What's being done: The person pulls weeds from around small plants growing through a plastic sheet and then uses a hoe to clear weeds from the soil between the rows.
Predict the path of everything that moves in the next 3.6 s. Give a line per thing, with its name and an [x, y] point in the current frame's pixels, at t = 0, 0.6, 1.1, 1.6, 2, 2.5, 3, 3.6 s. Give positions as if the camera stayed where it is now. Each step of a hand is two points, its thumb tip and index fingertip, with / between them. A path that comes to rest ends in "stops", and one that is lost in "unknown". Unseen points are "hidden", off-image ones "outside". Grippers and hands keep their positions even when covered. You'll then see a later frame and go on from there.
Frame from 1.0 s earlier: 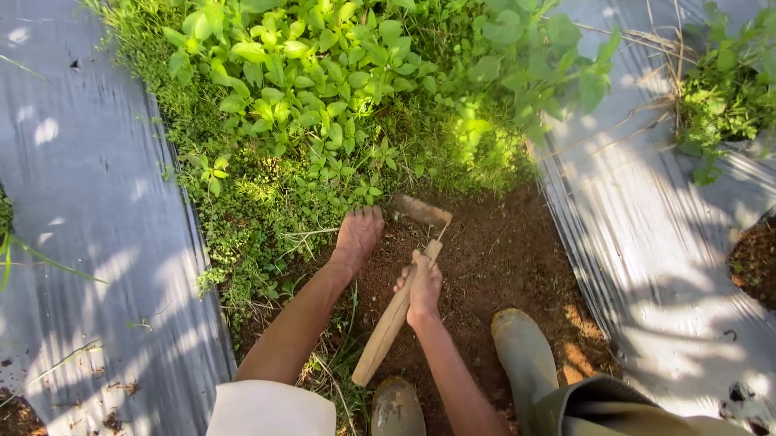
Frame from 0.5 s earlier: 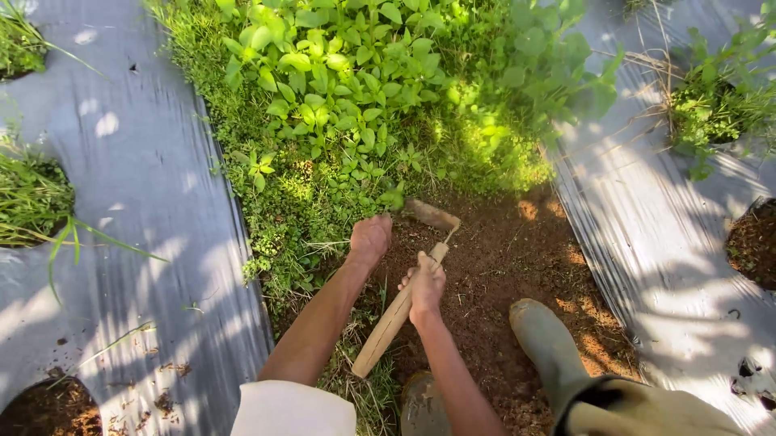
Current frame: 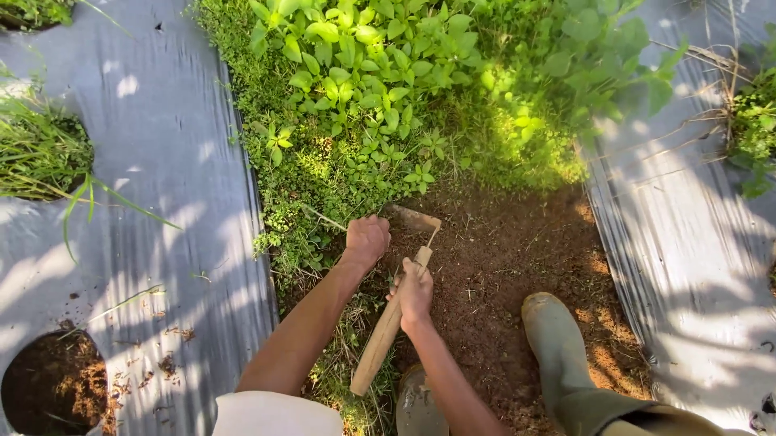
small hand hoe with wooden handle: [404, 291] [421, 268] [413, 265] [409, 266] [409, 280] [409, 282] [402, 289] [401, 289]
left hand: [386, 242]/[375, 238] [391, 218]/[386, 204] [382, 236]/[367, 222] [377, 237]/[381, 222] [385, 236]/[377, 214] [365, 247]/[361, 226] [362, 247]/[358, 233] [355, 257]/[355, 249]
right hand: [407, 261]/[404, 270] [423, 237]/[421, 246] [413, 234]/[410, 245] [408, 236]/[406, 248] [403, 248]/[402, 259] [403, 248]/[403, 260] [395, 253]/[393, 263] [391, 253]/[392, 265]

